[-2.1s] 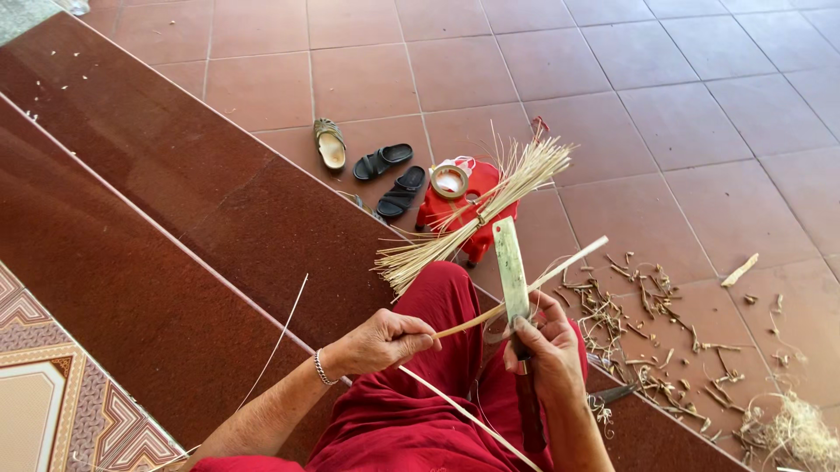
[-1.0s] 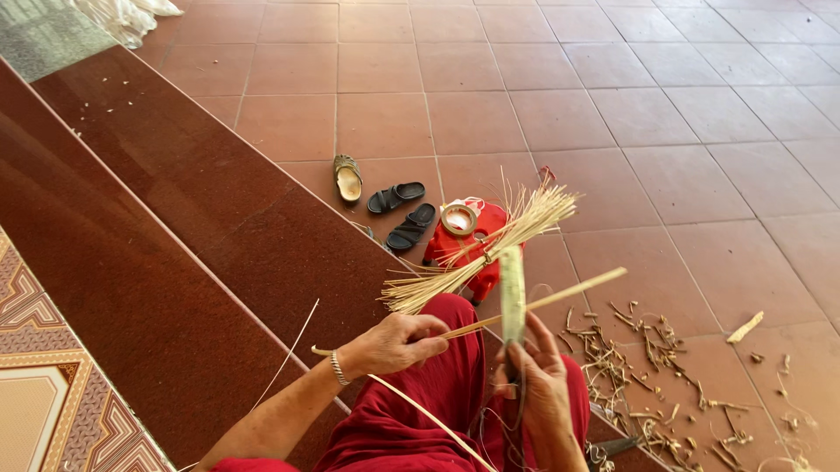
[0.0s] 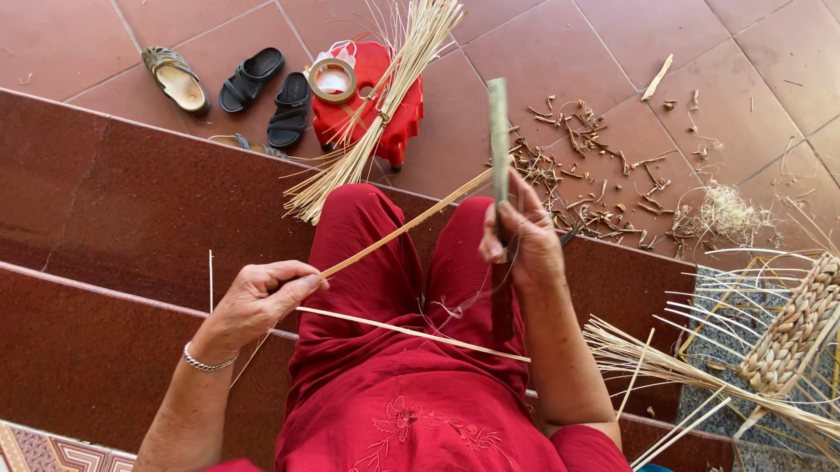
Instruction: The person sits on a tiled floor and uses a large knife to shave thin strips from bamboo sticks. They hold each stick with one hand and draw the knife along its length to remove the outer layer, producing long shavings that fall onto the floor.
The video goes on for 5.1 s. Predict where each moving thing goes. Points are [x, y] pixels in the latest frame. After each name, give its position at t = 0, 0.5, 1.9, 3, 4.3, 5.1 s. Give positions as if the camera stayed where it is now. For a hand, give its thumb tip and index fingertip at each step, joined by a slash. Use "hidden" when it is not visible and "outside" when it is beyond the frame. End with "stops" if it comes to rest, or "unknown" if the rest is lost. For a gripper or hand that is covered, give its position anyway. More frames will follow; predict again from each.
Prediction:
large knife with wooden handle: [501, 210] [722, 244] [529, 240] [490, 234] [473, 238] [472, 237]
thin bamboo strip: [325, 273] [271, 264] [335, 298] [364, 303] [379, 307] [387, 291]
left hand: [312, 282]/[325, 282] [298, 263]/[298, 253] [380, 282]/[387, 280] [413, 272]/[420, 268] [417, 271]/[417, 268] [411, 261]/[407, 261]
right hand: [508, 204]/[504, 165] [768, 210]/[750, 209] [504, 229]/[504, 200] [449, 247]/[450, 214] [428, 265]/[432, 224] [426, 261]/[430, 221]

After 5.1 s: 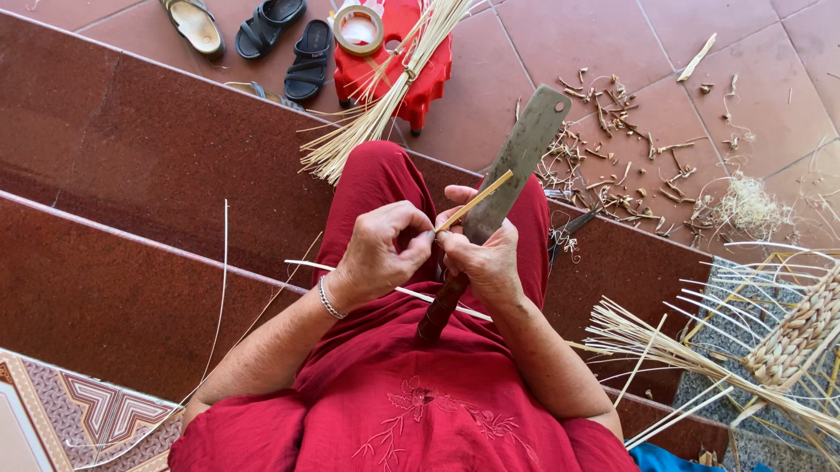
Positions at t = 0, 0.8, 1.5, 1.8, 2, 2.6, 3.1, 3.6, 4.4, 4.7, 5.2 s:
large knife with wooden handle: [493, 212] [489, 208] [496, 207] [490, 206] [524, 188] [493, 235] [476, 225] [533, 181] [630, 360] [632, 341] [616, 187]
thin bamboo strip: [400, 262] [399, 261] [398, 254] [389, 239] [342, 221] [332, 223] [358, 239] [351, 232] [363, 444] [365, 455] [398, 341]
left hand: [428, 233]/[425, 233] [427, 231]/[423, 235] [424, 237]/[429, 237] [413, 229]/[418, 227] [368, 201]/[369, 202] [352, 197]/[349, 197] [378, 213]/[374, 210] [375, 214]/[378, 213] [367, 458]/[366, 438] [366, 456]/[365, 441] [394, 355]/[391, 342]
right hand: [443, 234]/[450, 192] [444, 234]/[445, 193] [453, 227]/[458, 175] [452, 224]/[458, 177] [525, 189]/[508, 152] [453, 251]/[442, 197] [442, 238]/[436, 188] [543, 160]/[505, 148] [521, 459]/[512, 444] [530, 421]/[516, 406] [553, 184]/[546, 183]

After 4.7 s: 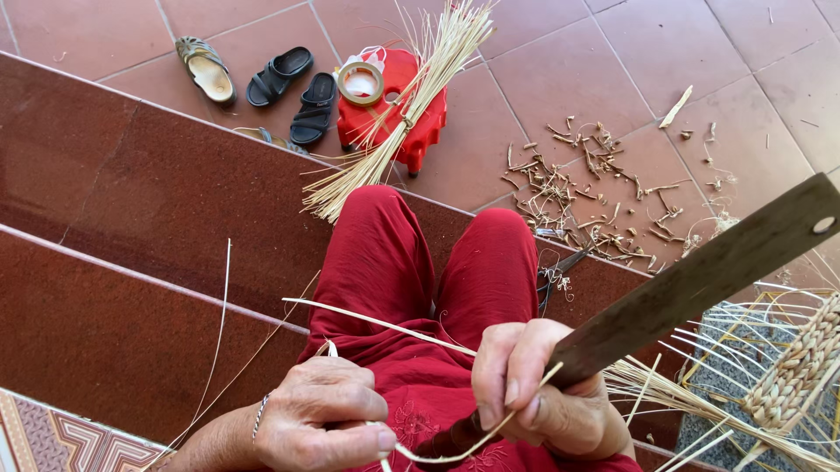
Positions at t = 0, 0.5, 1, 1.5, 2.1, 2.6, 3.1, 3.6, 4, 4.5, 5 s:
large knife with wooden handle: [617, 334] [601, 215] [592, 191] [550, 228] [590, 176] [559, 207] [533, 187] [512, 179] [512, 179] [512, 183] [484, 186]
thin bamboo strip: [387, 443] [412, 351] [406, 279] [486, 247] [492, 207] [493, 191] [480, 193] [452, 184] [444, 182] [438, 172] [460, 173]
left hand: [384, 453]/[386, 434] [408, 364]/[405, 352] [400, 289]/[402, 283] [476, 251]/[458, 241] [438, 224]/[436, 224] [454, 197]/[448, 199] [459, 201]/[444, 205] [447, 188]/[443, 188] [440, 187]/[437, 188] [435, 173]/[426, 174] [457, 176]/[440, 178]
right hand: [534, 407]/[521, 396] [547, 212]/[541, 212] [584, 165]/[564, 157] [498, 230]/[488, 232] [553, 160]/[551, 165] [561, 181]/[524, 181] [505, 167]/[502, 170] [500, 158]/[501, 159] [503, 154]/[506, 156] [515, 146]/[503, 153] [467, 166]/[469, 166]

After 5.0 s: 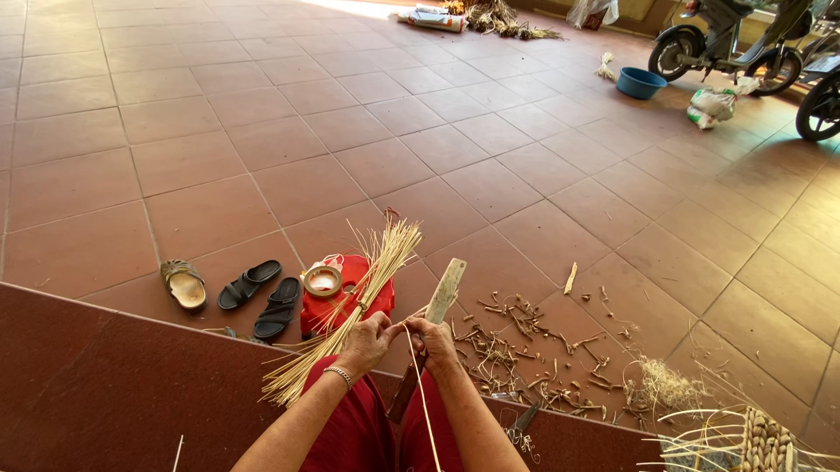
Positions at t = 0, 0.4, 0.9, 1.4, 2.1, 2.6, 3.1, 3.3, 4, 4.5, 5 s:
large knife with wooden handle: [428, 334] [425, 343] [424, 345] [425, 341] [436, 322] [447, 320] [465, 316] [471, 325] [469, 326] [474, 322] [452, 333]
thin bamboo strip: [406, 325] [400, 332] [405, 321] [395, 320] [411, 314] [422, 296] [412, 295] [391, 303] [406, 358] [445, 310] [436, 311]
left hand: [402, 327]/[389, 331] [396, 329]/[395, 329] [391, 322]/[385, 321] [374, 314]/[369, 318] [368, 339]/[374, 348] [382, 356]/[387, 361] [365, 351]/[371, 361] [353, 350]/[360, 359] [361, 408]/[362, 401] [329, 389]/[335, 363] [440, 297]/[435, 290]
right hand: [411, 318]/[413, 318] [412, 317]/[412, 317] [404, 314]/[404, 316] [410, 315]/[408, 318] [410, 319]/[409, 320] [421, 309]/[418, 309] [453, 300]/[447, 301] [470, 304]/[457, 303] [457, 305]/[451, 301] [452, 305]/[451, 300] [427, 321]/[426, 314]

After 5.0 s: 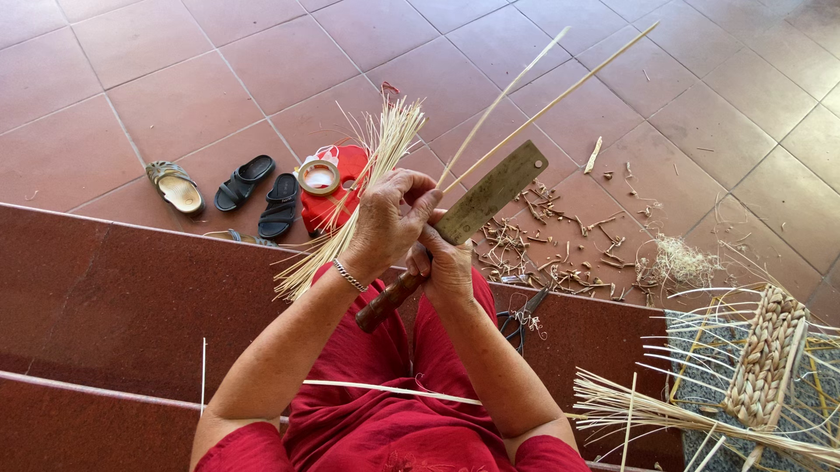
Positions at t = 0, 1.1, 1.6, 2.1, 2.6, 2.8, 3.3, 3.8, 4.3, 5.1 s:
large knife with wooden handle: [453, 232] [481, 237] [531, 237] [609, 236] [735, 281] [789, 318] [812, 330] [653, 266] [569, 257] [535, 294]
thin bamboo strip: [433, 210] [449, 223] [471, 235] [520, 231] [623, 243] [674, 245] [727, 254] [605, 235] [264, 216] outside
left hand: [436, 195]/[430, 187] [423, 227]/[426, 222] [381, 259]/[384, 254] [310, 233]/[315, 232] [276, 193]/[275, 196] [285, 168]/[284, 170] [455, 183]/[455, 151] [552, 239]/[559, 199] [263, 213]/[259, 215] outside
right hand: [424, 222]/[423, 215] [467, 218]/[456, 217] [534, 213]/[519, 217] [612, 212]/[601, 214] [744, 249]/[731, 253] [820, 289]/[801, 288] outside/[833, 300] [657, 244]/[642, 237] [542, 268]/[530, 252] [517, 302]/[510, 291]

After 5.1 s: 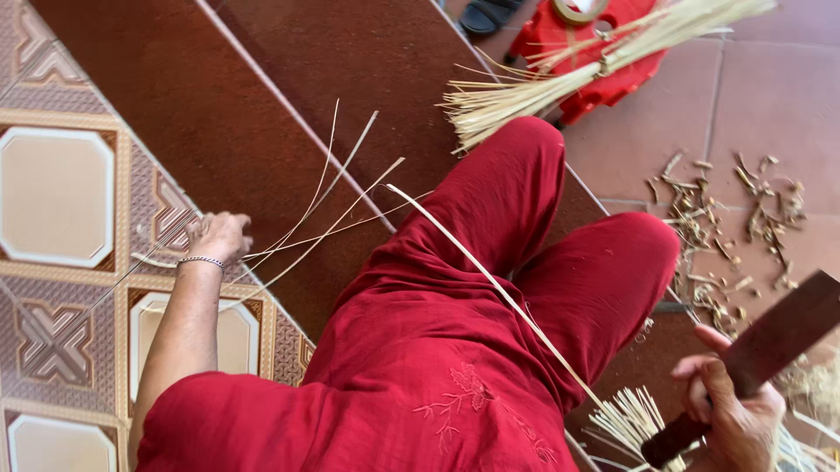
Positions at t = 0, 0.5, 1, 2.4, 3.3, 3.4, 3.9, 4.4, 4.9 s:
large knife with wooden handle: [742, 370] [756, 433] [675, 385] [685, 345] [653, 326] [663, 328] [699, 343] [741, 359] [827, 404]
thin bamboo strip: [282, 244] [414, 198] stops
thin bamboo strip: [505, 294] [521, 314] [671, 268] [671, 318] [617, 295] [608, 292] [571, 281] [530, 269] [492, 229]
left hand: [254, 244]/[251, 226] [501, 287]/[503, 278] [603, 254]/[603, 254] [572, 296]/[575, 300] [612, 302]/[619, 296] [611, 304]/[617, 298] [586, 297]/[593, 289] [544, 284]/[554, 276] [511, 244]/[520, 240]
right hand: [712, 359]/[706, 337] [788, 430]/[766, 391] [690, 389]/[675, 372] [697, 346]/[705, 333] [667, 328]/[670, 312] [671, 330]/[677, 314] [714, 344]/[722, 332] [757, 364]/[770, 354] outside

